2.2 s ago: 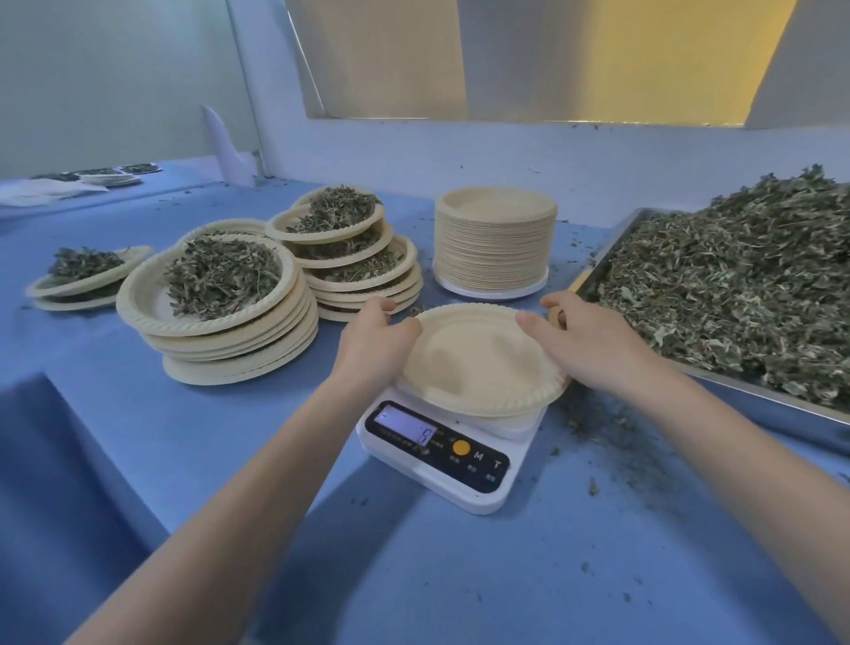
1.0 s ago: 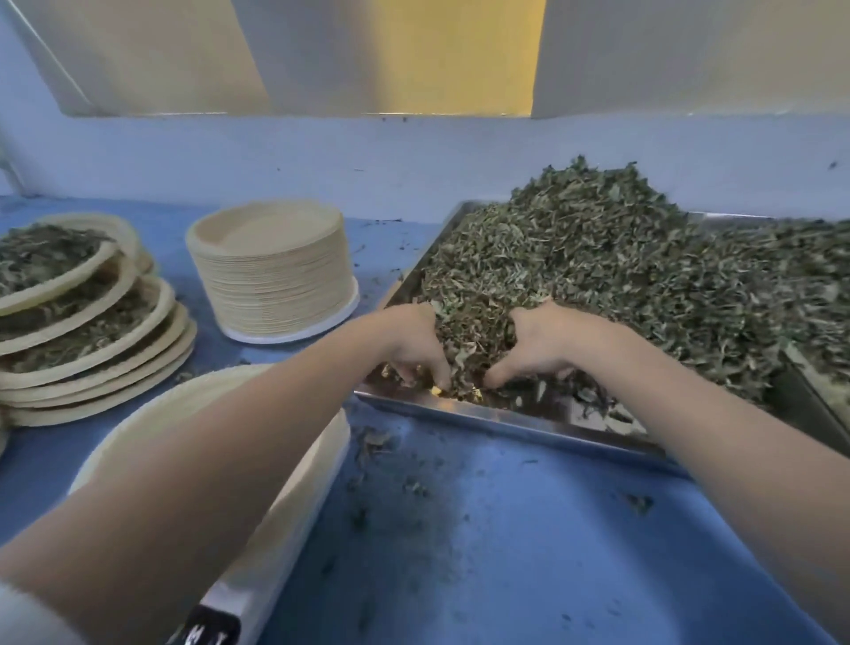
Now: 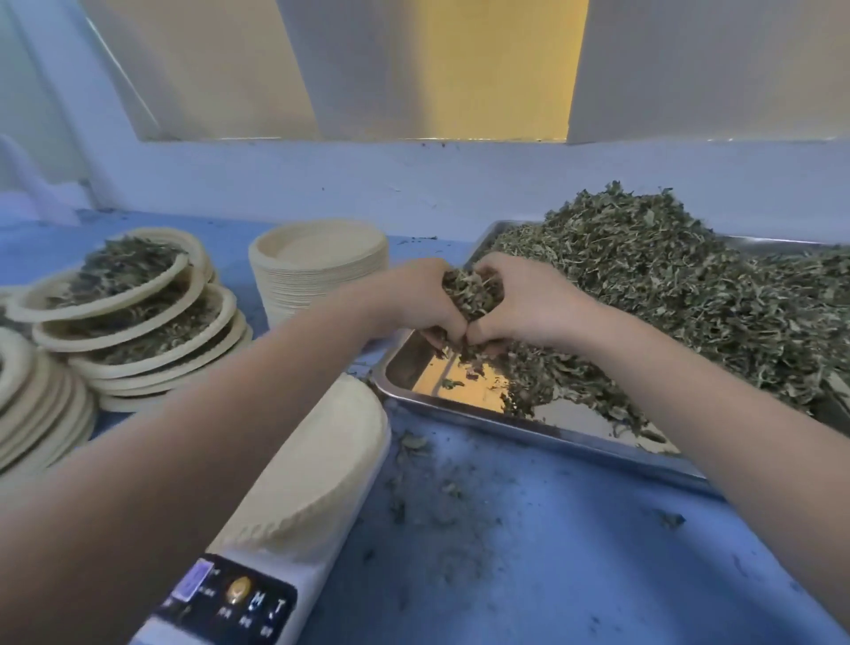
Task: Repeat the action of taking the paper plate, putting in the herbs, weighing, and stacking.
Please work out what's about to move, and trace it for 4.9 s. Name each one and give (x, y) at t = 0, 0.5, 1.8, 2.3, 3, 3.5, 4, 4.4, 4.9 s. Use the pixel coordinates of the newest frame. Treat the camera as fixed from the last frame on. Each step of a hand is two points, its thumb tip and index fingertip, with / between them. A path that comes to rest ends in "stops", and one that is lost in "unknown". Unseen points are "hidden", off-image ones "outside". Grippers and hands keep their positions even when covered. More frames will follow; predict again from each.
beige paper plate: (312, 459) (312, 459) (312, 459) (312, 459) (312, 459) (312, 459) (312, 459) (312, 459) (284, 449)
handful of dried herbs: (471, 295) (293, 440) stops
pinch of dried herbs: hidden hidden hidden (236, 385) (266, 370) (267, 364) (312, 361) (443, 336) hidden
left hand: (457, 338)/(464, 310) (245, 437)/(275, 352) (229, 366)/(244, 345) (201, 340)/(218, 321) (200, 325)/(240, 321) (237, 318)/(256, 323) (268, 329)/(291, 322) (423, 316)/(437, 314) (243, 373)/(270, 357)
right hand: (466, 340)/(464, 284) (264, 436)/(289, 349) (219, 441)/(238, 387) (224, 355)/(211, 351) (214, 337)/(218, 335) (218, 329)/(215, 332) (269, 327)/(270, 328) (419, 306)/(426, 306) (350, 516)/(323, 385)

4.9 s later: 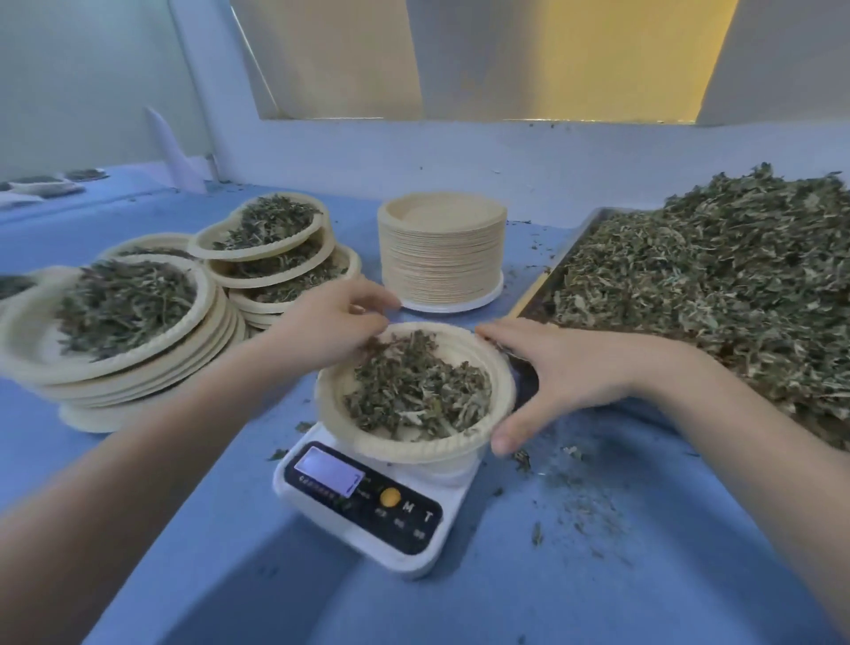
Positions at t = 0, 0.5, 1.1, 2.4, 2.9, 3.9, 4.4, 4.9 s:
beige paper plate: (414, 391) (366, 336) outside (12, 286) stops
beige paper plate: (442, 213) (442, 213) (442, 213) (442, 213) (442, 213) (451, 152) (425, 333) (428, 335)
handful of dried herbs: (416, 387) (365, 333) outside (5, 285) stops
left hand: (385, 318)/(407, 307) (272, 296)/(304, 300) outside (28, 159)/(46, 127) (416, 164)/(412, 140) (374, 150)/(385, 146) (333, 328)/(355, 285) (334, 341)/(355, 312)
right hand: (495, 450)/(454, 337) (419, 408)/(383, 268) (57, 200)/(83, 139) (50, 160)/(50, 145) (450, 165)/(445, 136) (516, 154)/(519, 152) (491, 319)/(519, 334) (499, 286)/(493, 275)

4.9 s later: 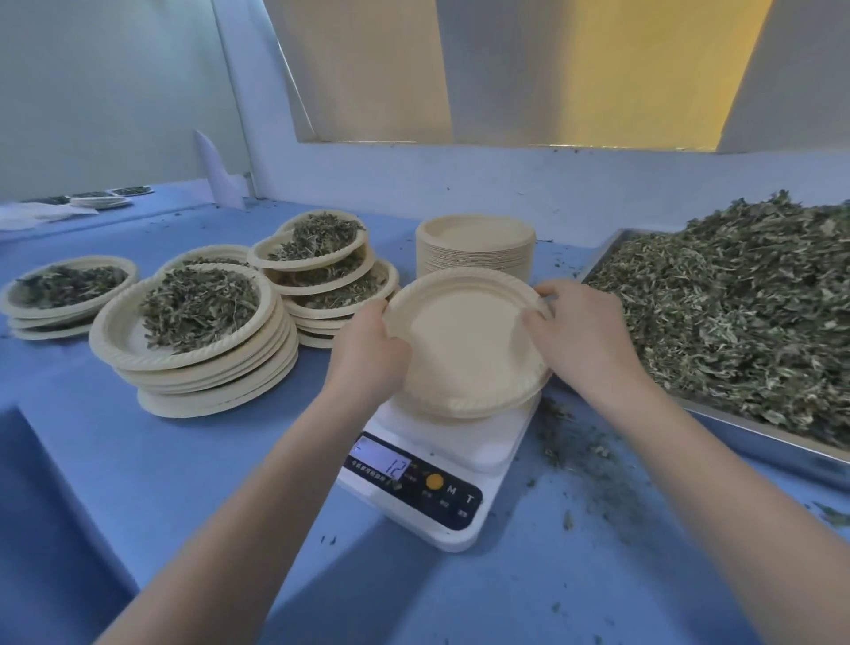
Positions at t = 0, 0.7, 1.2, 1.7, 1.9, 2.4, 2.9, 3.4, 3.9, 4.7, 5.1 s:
beige paper plate: hidden (460, 401) (454, 379) stops
beige paper plate: (466, 340) (462, 358) (452, 334) (480, 218) (477, 223) stops
handful of dried herbs: hidden hidden hidden hidden hidden hidden hidden hidden (647, 358) (638, 366) (637, 306)
left hand: (383, 343)/(400, 318) (383, 344)/(383, 341) (375, 311)/(388, 313) (428, 198)/(434, 187) (424, 215)/(424, 214) (425, 201)/(422, 185) (438, 294)/(462, 278) (601, 319)/(607, 306) (639, 395)/(626, 319) (633, 396)/(628, 359) (625, 341)/(630, 305)
right hand: (533, 298)/(526, 288) (538, 328)/(531, 345) (522, 299)/(524, 317) (539, 216)/(551, 208) (516, 213)/(536, 213) (492, 181)/(491, 178) (453, 290)/(443, 285) (616, 323)/(599, 304) (673, 398)/(672, 348) (645, 397)/(623, 349) (629, 334)/(614, 285)

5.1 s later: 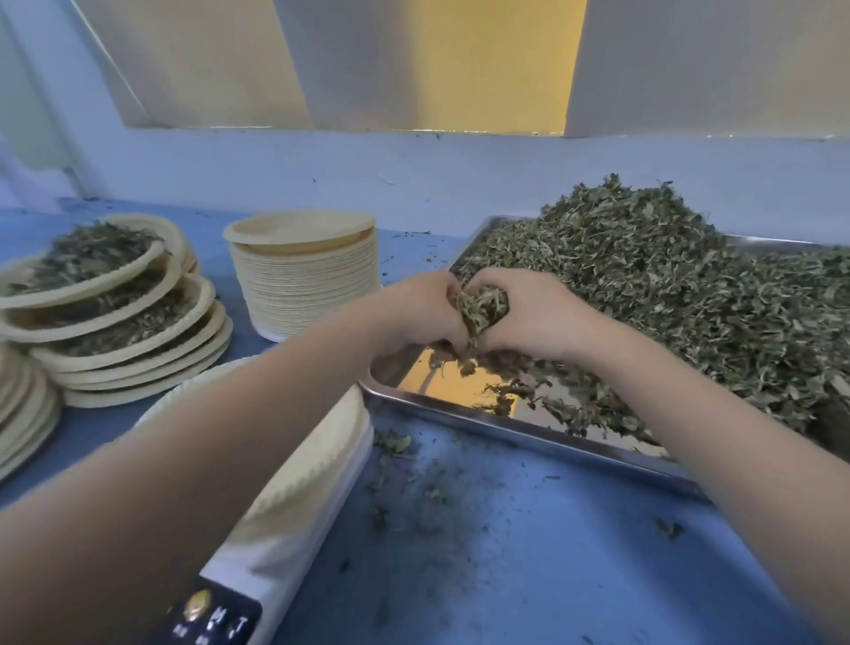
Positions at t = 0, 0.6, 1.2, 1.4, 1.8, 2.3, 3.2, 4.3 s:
handful of dried herbs: (479, 310) (253, 417) stops
left hand: (463, 354)/(468, 311) (206, 405)/(229, 330) (166, 362)/(171, 332) (162, 371)/(172, 341) (164, 372)/(173, 345) (173, 379)/(194, 344) (193, 377)/(197, 349) (170, 380)/(195, 347)
right hand: (468, 345)/(452, 289) (208, 442)/(210, 358) (228, 374)/(221, 343) (236, 380)/(226, 354) (273, 338)/(259, 330) (420, 363)/(437, 315) (419, 372)/(410, 365) (320, 331)/(290, 312)

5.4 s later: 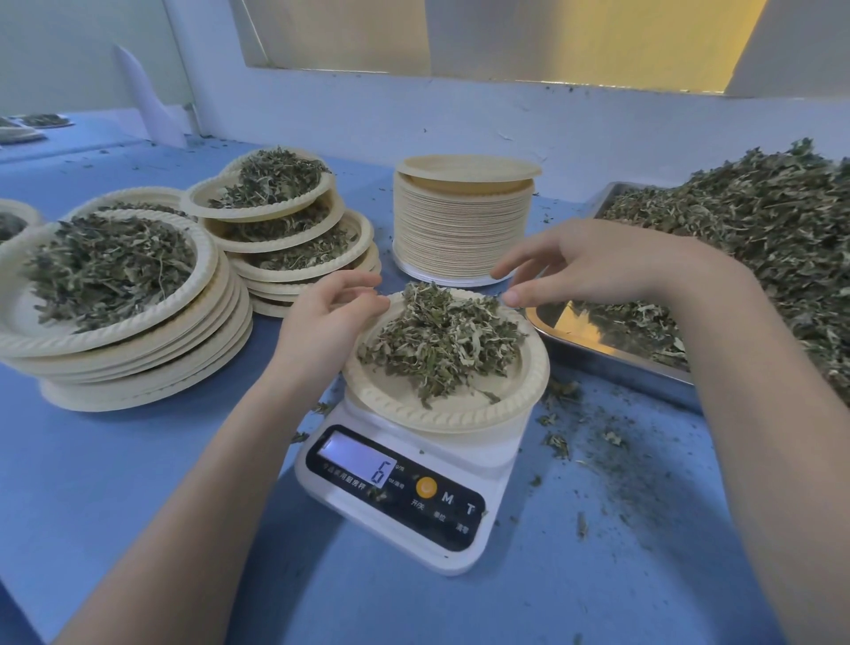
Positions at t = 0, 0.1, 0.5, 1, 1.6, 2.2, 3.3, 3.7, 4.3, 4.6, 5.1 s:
beige paper plate: (446, 362) (446, 362) (446, 362) (446, 362) (446, 362) (282, 206) outside stops
handful of dried herbs: (441, 342) (441, 342) (441, 342) (441, 342) (441, 342) (277, 189) outside stops
left hand: (384, 296)/(387, 275) (383, 297)/(388, 275) (390, 294)/(391, 274) (435, 258)/(436, 242) (386, 299)/(379, 289) (183, 134)/(217, 152) outside outside (209, 24)/(209, 2) (444, 108)/(422, 92) (400, 171)/(410, 170)
right hand: (496, 297)/(483, 277) (501, 297)/(488, 277) (533, 293)/(520, 278) (569, 291)/(587, 301) (550, 422)/(486, 275) (361, 272)/(319, 140) (52, 236)/(53, 204) (2, 200)/outside (244, 59)/outside (467, 119)/(445, 73) (533, 172)/(537, 162)

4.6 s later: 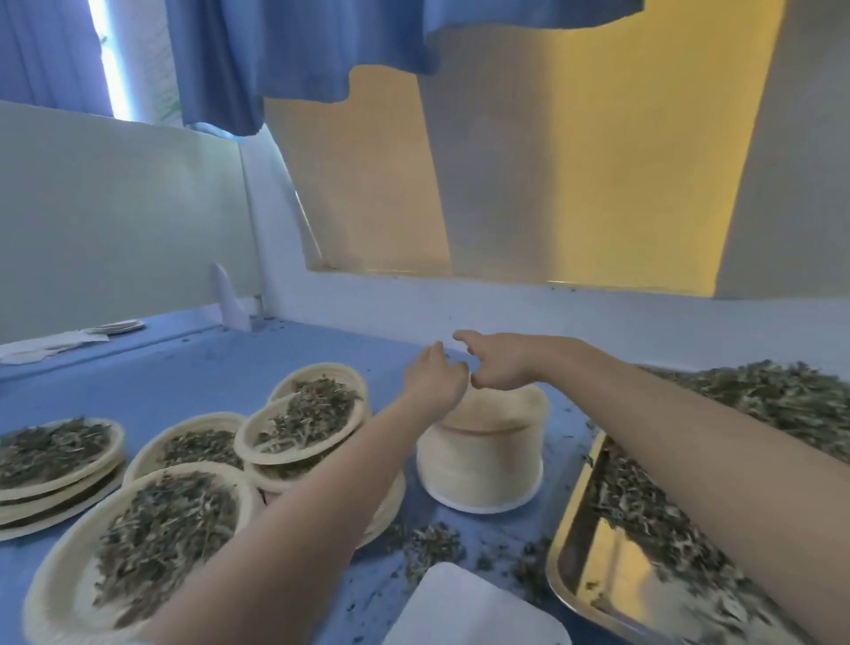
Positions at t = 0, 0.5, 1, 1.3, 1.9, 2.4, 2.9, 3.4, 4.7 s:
beige paper plate: (489, 406) (484, 399) (494, 421) (480, 606) (463, 641) stops
handful of dried herbs: hidden hidden hidden hidden hidden hidden hidden (781, 569) (617, 489)
left hand: (457, 362)/(439, 341) (423, 401)/(430, 407) (397, 416)/(407, 407) (387, 608)/(403, 588) (391, 565)/(384, 534) (384, 596)/(379, 561) (579, 549)/(582, 490) (682, 568)/(659, 471) (589, 529)/(601, 467)
right hand: (476, 372)/(457, 330) (542, 398)/(543, 397) (562, 414)/(587, 410) (557, 582)/(573, 595) (493, 564)/(510, 529) (493, 557)/(509, 507) (576, 564)/(567, 514) outside (610, 510)/(602, 454)

